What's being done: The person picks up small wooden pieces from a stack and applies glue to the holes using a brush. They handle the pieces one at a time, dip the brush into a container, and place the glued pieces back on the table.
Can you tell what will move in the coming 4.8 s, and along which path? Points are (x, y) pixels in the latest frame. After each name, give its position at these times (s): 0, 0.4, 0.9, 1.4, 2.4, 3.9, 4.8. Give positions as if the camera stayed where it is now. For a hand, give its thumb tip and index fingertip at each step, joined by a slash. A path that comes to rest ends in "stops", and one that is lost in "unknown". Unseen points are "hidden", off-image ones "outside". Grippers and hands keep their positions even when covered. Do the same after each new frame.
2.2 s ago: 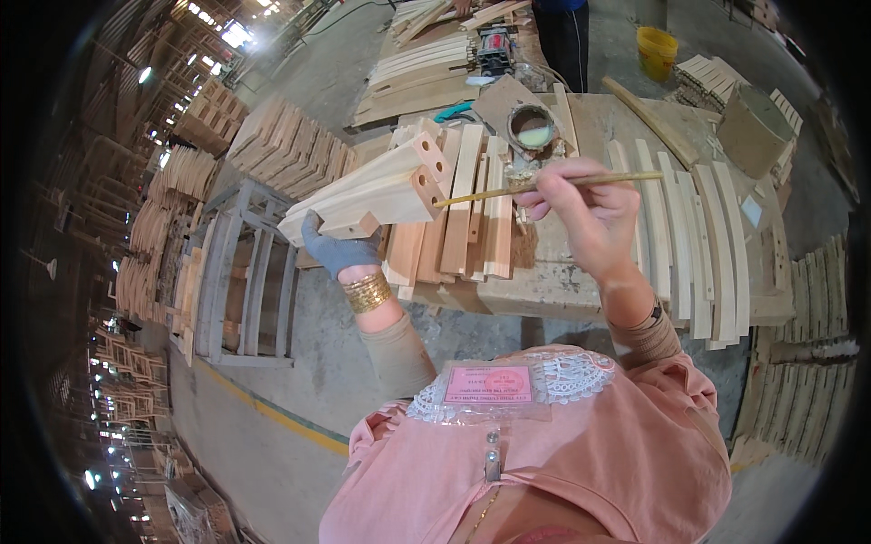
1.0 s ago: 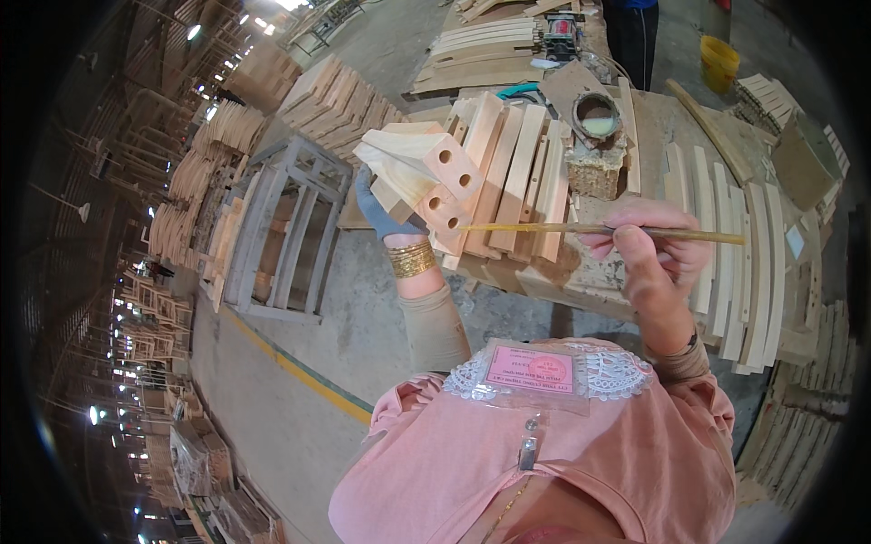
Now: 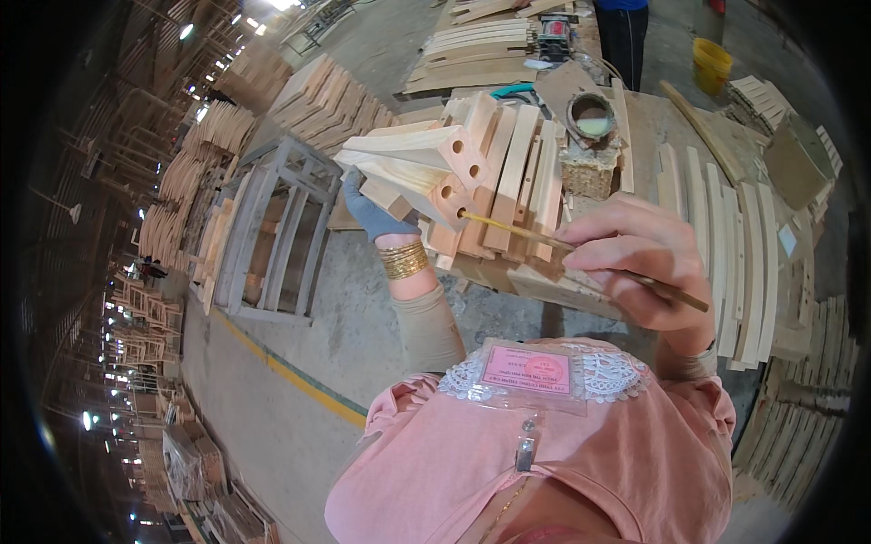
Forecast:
thin glue brush stick: (585, 253) (605, 241) (643, 165) (672, 153) (820, 305) (728, 469) (730, 469)
pair of curved drilled wooden pieces: (416, 163) (417, 161) (411, 140) (396, 162) (631, 176) (638, 213) (632, 212)
left hand: (354, 171)/(374, 144) (354, 171)/(372, 144) (354, 172)/(377, 150) (344, 179)/(361, 160) (633, 172)/(630, 157) (657, 192)/(650, 193) (654, 192)/(645, 190)
right hand: (604, 280)/(585, 259) (626, 267)/(616, 246) (669, 166)/(658, 154) (697, 160)/(690, 147) (811, 304)/(818, 290) (735, 459)/(743, 471) (720, 451)/(734, 462)

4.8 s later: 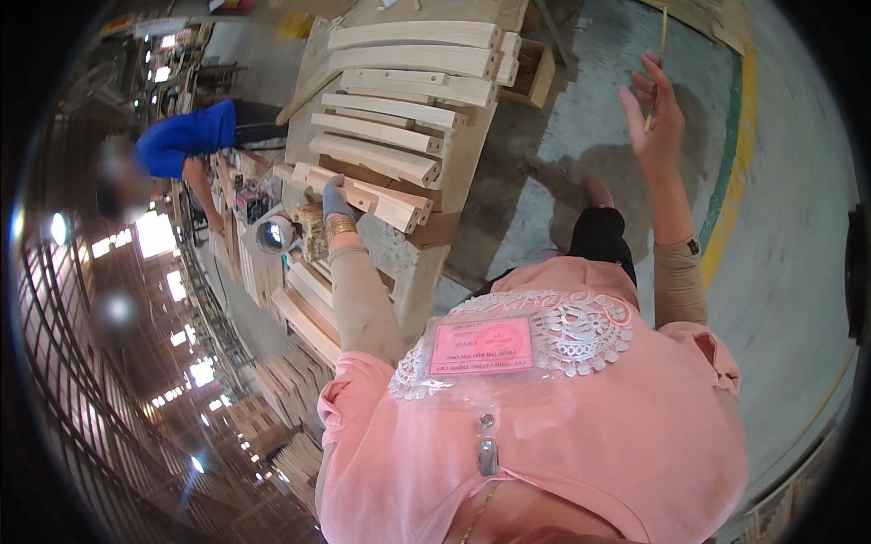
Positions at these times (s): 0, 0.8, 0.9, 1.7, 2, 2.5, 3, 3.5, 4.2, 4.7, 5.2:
thin glue brush stick: (657, 71) (378, 102) (372, 111) (368, 107) (462, 32) (453, 5) (465, 72) (454, 84) (359, 48) (262, 46) (232, 46)
pair of curved drilled wooden pieces: (357, 197) (358, 182) (352, 189) (351, 185) (350, 189) (339, 193) stops
pair of curved drilled wooden pieces: (406, 97) (406, 97) (406, 97) (406, 97) (406, 97) (406, 97) (406, 97) (406, 96) (381, 93) (341, 68) (294, 69)
left hand: (341, 171)/(347, 173) (351, 159)/(337, 173) (351, 163)/(335, 177) (325, 161)/(325, 179) (329, 176)/(317, 193) (388, 105)/(356, 111) (436, 102)/(397, 100) (438, 112)/(397, 110) (379, 103)/(375, 94) (362, 86)/(315, 86) (277, 75)/(250, 91)
right hand: (625, 92)/(644, 64) (420, 139)/(386, 121) (421, 142)/(387, 128) (394, 135)/(368, 119) (474, 74)/(448, 42) (469, 51)/(444, 23) (497, 103)/(462, 88) (499, 100)/(474, 96) (399, 74)/(360, 66) (284, 67)/(263, 57) (257, 69)/(240, 52)

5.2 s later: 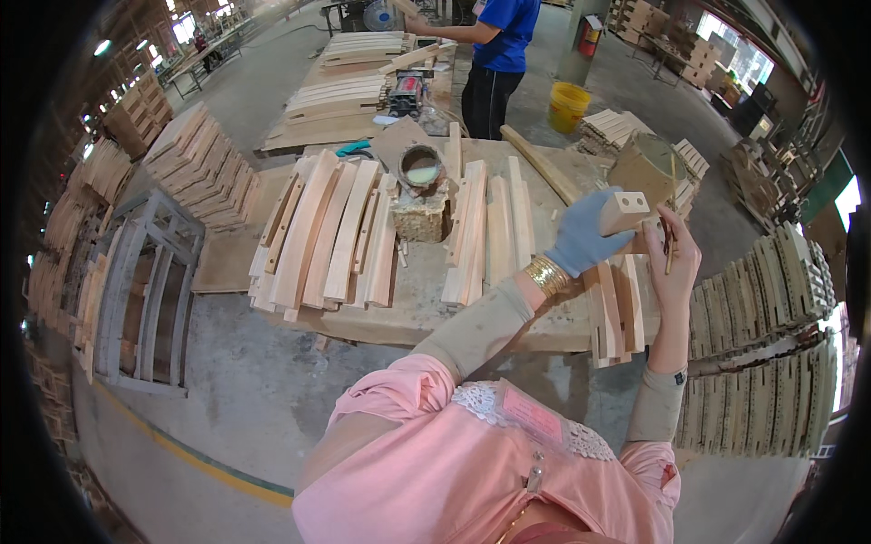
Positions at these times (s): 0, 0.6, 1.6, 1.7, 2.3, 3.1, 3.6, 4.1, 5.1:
thin glue brush stick: (672, 211) (665, 194) (673, 199) (664, 203) (669, 210) (624, 171) (432, 147) (441, 147) (485, 95)
pair of curved drilled wooden pieces: (619, 224) (619, 222) (617, 242) (616, 232) (622, 230) (383, 190) (367, 213) (376, 217) (403, 206)
left hand: (632, 232)/(618, 196) (624, 212)/(609, 180) (635, 230)/(632, 204) (629, 214)/(631, 197) (646, 246)/(624, 188) (274, 187)/(256, 104) (402, 216)/(349, 181) (419, 216)/(357, 185) (442, 211)/(387, 182)
right hand: (648, 230)/(662, 210) (629, 221)/(653, 193) (636, 231)/(662, 204) (631, 228)/(657, 199) (634, 227)/(659, 200) (636, 172)/(630, 165) (428, 143)/(437, 150) (437, 142)/(445, 154) (501, 72)/(493, 80)

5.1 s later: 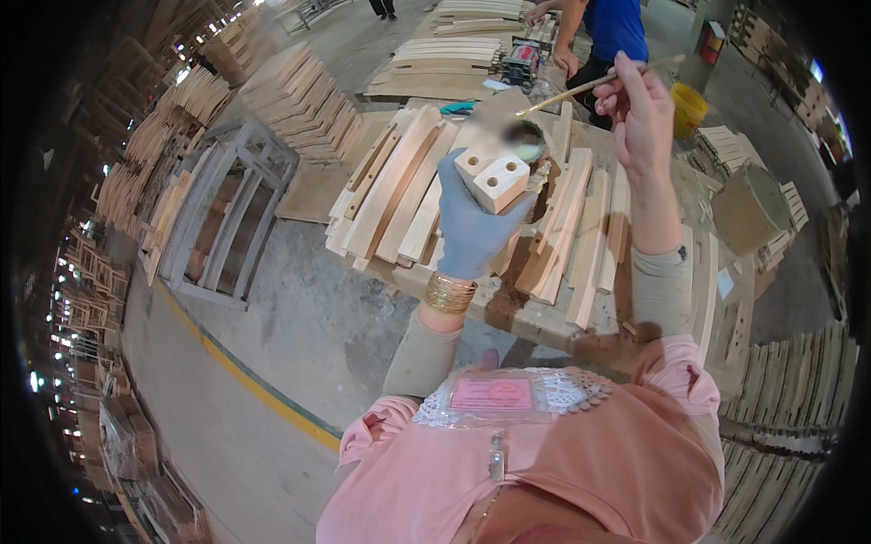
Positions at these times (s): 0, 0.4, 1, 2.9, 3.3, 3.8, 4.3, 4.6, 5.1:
thin glue brush stick: (599, 83) (551, 59) (507, 73) (558, 92) (540, 118) (541, 118) (536, 122) (543, 125) (548, 126)
left hand: (533, 198)/(479, 155) (540, 199)/(484, 149) (541, 201)/(486, 157) (523, 213)/(469, 169) (522, 212)/(465, 170) (528, 214)/(472, 170) stops
right hand: (619, 61)/(609, 68) (532, 56)/(531, 53) (483, 75)/(508, 90) (553, 83)/(563, 89) (536, 111)/(546, 117) (533, 116)/(544, 122) (527, 119)/(538, 125) (535, 119)/(544, 127) (537, 123)/(546, 128)

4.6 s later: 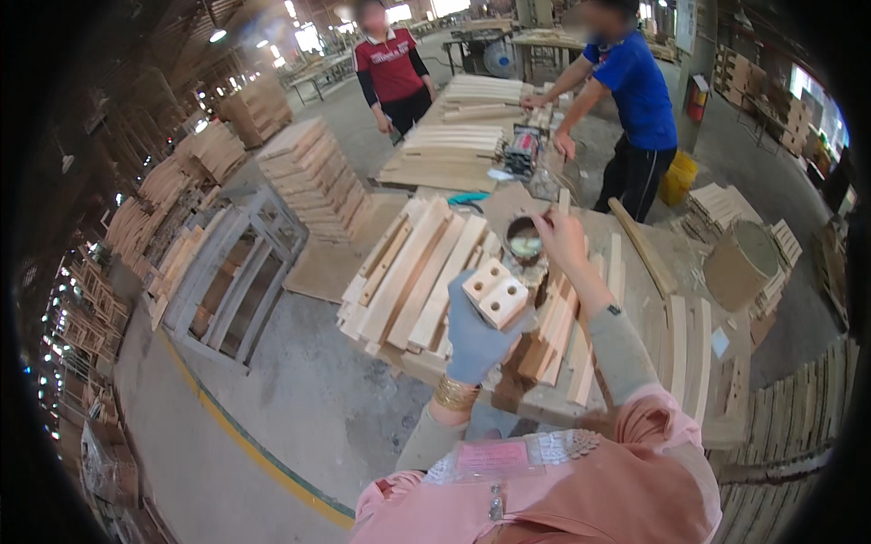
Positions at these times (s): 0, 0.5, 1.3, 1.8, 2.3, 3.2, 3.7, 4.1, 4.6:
pair of curved drilled wooden pieces: (497, 296) (494, 297) (502, 291) (491, 292) (492, 293) (503, 291) (467, 307) (463, 310) (473, 304)
left hand: (530, 310)/(480, 273) (529, 311)/(480, 274) (533, 305)/(484, 268) (527, 307)/(479, 271) (528, 308)/(480, 269) (532, 306)/(484, 269) (504, 322)/(453, 279) (497, 321)/(449, 284) (512, 318)/(459, 279)
right hand: (534, 216)/(542, 222) (536, 219)/(544, 223) (537, 218)/(545, 222) (533, 219)/(540, 224) (532, 219)/(538, 223) (539, 218)/(547, 222) (530, 216)/(536, 222) (534, 217)/(541, 226) (561, 220)/(558, 226)

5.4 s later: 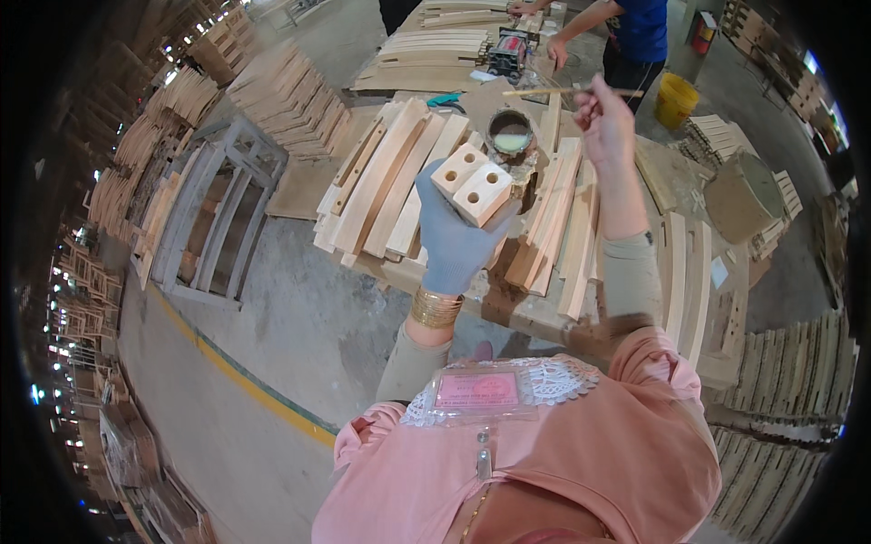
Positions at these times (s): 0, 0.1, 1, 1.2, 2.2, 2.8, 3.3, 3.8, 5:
thin glue brush stick: (572, 91) (576, 73) (518, 74) (502, 80) (539, 57) (518, 90) (523, 94) (519, 98) (576, 79)
pair of curved drilled wooden pieces: (474, 186) (476, 185) (491, 180) (490, 181) (484, 186) (473, 189) (478, 193) (455, 200) (492, 182)
left hand: (517, 207)/(456, 164) (519, 205)/(458, 162) (527, 202)/(466, 156) (529, 202)/(466, 156) (526, 206)/(463, 159) (519, 208)/(462, 165) (525, 214)/(465, 166) (502, 215)/(438, 170) (534, 201)/(474, 155)
right hand: (596, 81)/(591, 95) (604, 55)/(595, 69) (506, 42)/(513, 57) (490, 54)/(505, 64) (523, 52)/(538, 63) (509, 99)/(521, 102) (514, 95)/(528, 100) (511, 100)/(522, 103) (593, 35)/(590, 50)

